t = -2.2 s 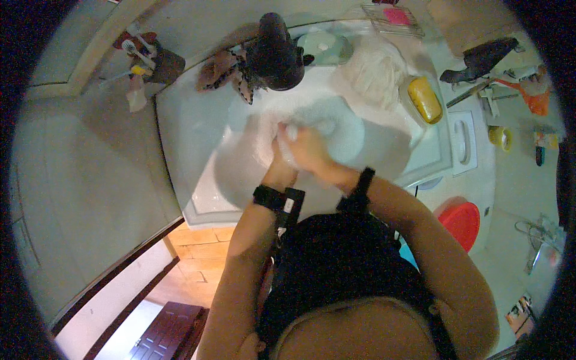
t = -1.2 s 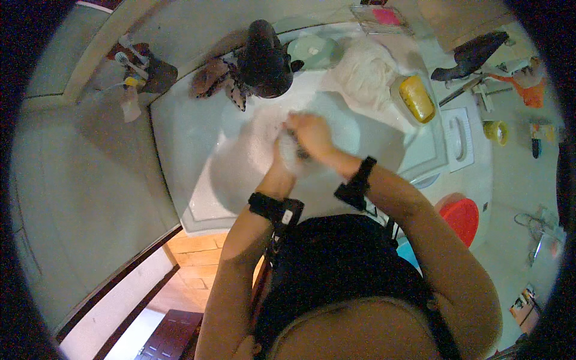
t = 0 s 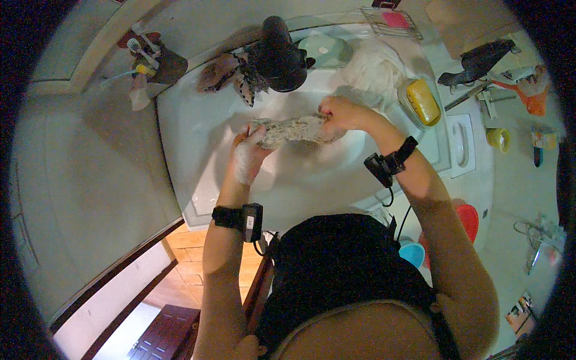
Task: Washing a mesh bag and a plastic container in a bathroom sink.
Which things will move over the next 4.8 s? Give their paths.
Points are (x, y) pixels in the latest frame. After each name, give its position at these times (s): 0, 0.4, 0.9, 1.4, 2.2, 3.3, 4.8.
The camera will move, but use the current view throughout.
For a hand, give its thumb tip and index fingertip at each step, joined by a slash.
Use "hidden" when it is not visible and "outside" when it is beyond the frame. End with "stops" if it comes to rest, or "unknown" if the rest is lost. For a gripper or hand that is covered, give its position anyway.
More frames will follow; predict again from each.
beige mesh bag: (291, 131) (282, 135) (290, 130) (285, 130) (299, 123) (282, 126) (300, 143)
left hand: (259, 124)/(263, 120) (229, 134)/(230, 131) (291, 126)/(308, 126) (302, 125)/(301, 122) (286, 124)/(283, 113) (296, 124)/(301, 119) (293, 123)/(301, 124)
right hand: (326, 132)/(326, 117) (329, 134)/(331, 124) (290, 129)/(293, 122) (287, 123)/(296, 128) (329, 96)/(327, 101) (289, 119)/(298, 118) (291, 122)/(296, 124)

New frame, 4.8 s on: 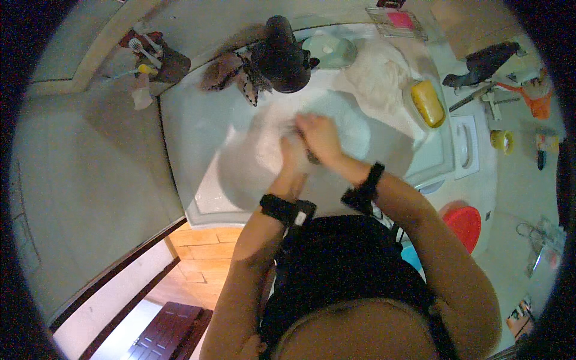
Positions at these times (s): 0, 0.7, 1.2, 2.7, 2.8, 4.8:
beige mesh bag: (304, 144) (294, 137) (289, 129) (278, 130) (278, 127) (312, 141)
left hand: (298, 124)/(306, 125) (276, 131)/(292, 119) (257, 125)/(275, 118) (241, 142)/(241, 138) (245, 141)/(246, 137) (305, 118)/(304, 125)
right hand: (296, 123)/(301, 125) (316, 124)/(302, 125) (319, 100)/(317, 86) (328, 94)/(324, 90) (329, 96)/(323, 91) (307, 106)/(310, 114)

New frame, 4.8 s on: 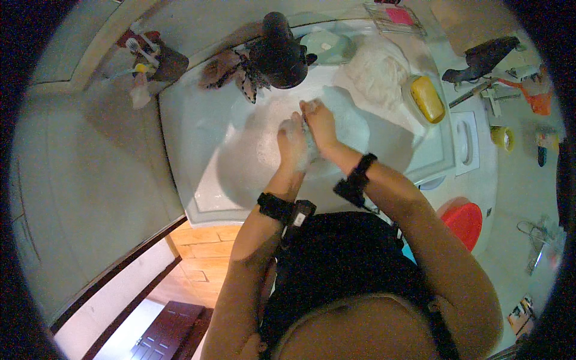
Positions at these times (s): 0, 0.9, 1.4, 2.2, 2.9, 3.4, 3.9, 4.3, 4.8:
beige mesh bag: (308, 138) (286, 126) (304, 134) (278, 123) (313, 135) (310, 141) (303, 136) (291, 129) (291, 121)
left hand: (300, 115)/(299, 122) (298, 118)/(293, 112) (281, 110)/(296, 117) (284, 110)/(281, 120) (286, 113)/(306, 113) (295, 106)/(310, 109) (274, 125)/(292, 129) (270, 121)/(280, 116) (306, 108)/(311, 108)
right hand: (302, 102)/(305, 110) (290, 107)/(297, 106) (301, 95)/(305, 97) (279, 128)/(283, 115) (301, 95)/(304, 99) (298, 100)/(305, 97) (319, 100)/(310, 95) (318, 104)/(313, 94) (303, 94)/(305, 104)

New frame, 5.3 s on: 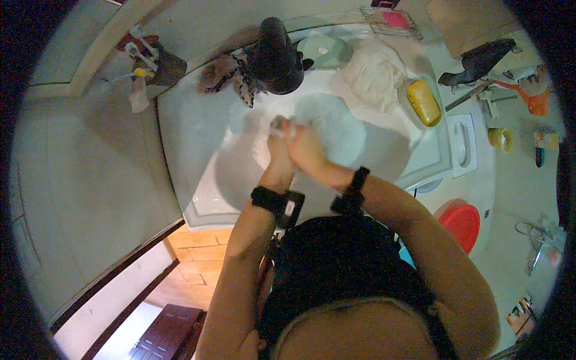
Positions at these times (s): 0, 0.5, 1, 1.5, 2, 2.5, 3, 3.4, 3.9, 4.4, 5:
beige mesh bag: (280, 126) (275, 127) (305, 150) (301, 137) (294, 143) (282, 144) (307, 142) (301, 145) (302, 135) (297, 138) (293, 132)
left hand: (293, 119)/(301, 119) (291, 131)/(295, 127) (291, 137)/(301, 130) (287, 140)/(287, 129) (276, 135)/(287, 130) (265, 125)/(274, 125) (281, 117)/(297, 124) (287, 115)/(301, 115) (298, 136)/(292, 123) (284, 141)/(277, 136) (252, 125)/(256, 125)
right hand: (290, 118)/(291, 110) (285, 119)/(287, 114) (306, 100)/(308, 103) (305, 114)/(304, 112) (307, 109)/(299, 122) (273, 139)/(283, 140) (300, 117)/(302, 119) (302, 108)/(304, 108) (304, 108)/(299, 101) (317, 108)/(314, 93) (326, 108)/(316, 105)

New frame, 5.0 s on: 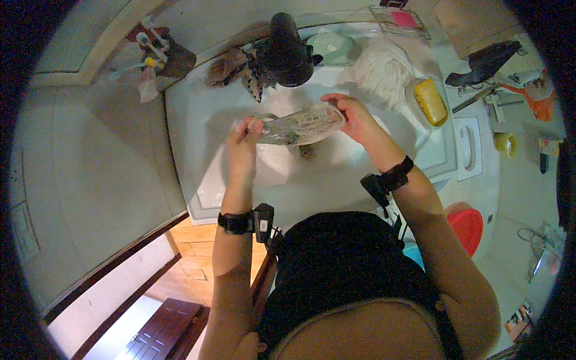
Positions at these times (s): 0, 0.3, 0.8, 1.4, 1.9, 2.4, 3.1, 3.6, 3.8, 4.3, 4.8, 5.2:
beige mesh bag: (300, 127) (287, 136) (289, 137) (282, 140) (304, 123) (294, 124) (299, 129) (303, 134) (305, 136) (313, 132) (312, 131) (315, 136)
left hand: (259, 118)/(263, 118) (259, 116)/(266, 118) (259, 116)/(264, 119) (263, 119)/(278, 121) (291, 113)/(308, 121) (289, 115)/(305, 116) (290, 113)/(301, 113) (277, 110)/(279, 116) (301, 124)/(302, 121) (302, 131)/(306, 124) (298, 127)/(298, 124) (288, 159)/(282, 155)
right hand: (333, 104)/(323, 100) (294, 121)/(293, 125) (301, 128)/(300, 121) (273, 142)/(283, 148) (293, 113)/(302, 115) (293, 114)/(298, 108) (300, 109)/(303, 109) (320, 118)/(324, 118) (313, 111)/(315, 112) (315, 100)/(314, 104) (322, 97)/(322, 106) (350, 151)/(350, 144)

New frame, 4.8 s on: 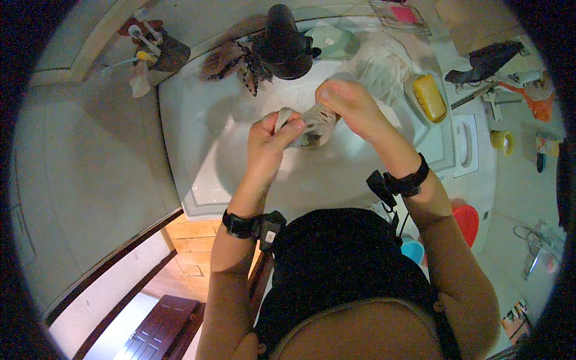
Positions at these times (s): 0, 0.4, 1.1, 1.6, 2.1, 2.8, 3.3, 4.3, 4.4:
beige mesh bag: (311, 126) (315, 132) (329, 210) (303, 126) (299, 131) (309, 143) (287, 127) (304, 128) (297, 127)
left hand: (297, 121)/(297, 118) (287, 155)/(280, 151) (261, 257)/(242, 235) (275, 127)/(257, 129) (290, 126)/(277, 128) (281, 142)/(277, 137) (286, 119)/(299, 118) (286, 130)/(286, 129) (280, 131)/(278, 129)
right hand: (322, 91)/(322, 101) (353, 147)/(352, 140) (429, 223)/(410, 215) (334, 99)/(328, 98) (311, 125)/(315, 129) (314, 127)/(311, 120) (283, 132)/(287, 127) (320, 103)/(320, 99) (328, 101)/(328, 96)

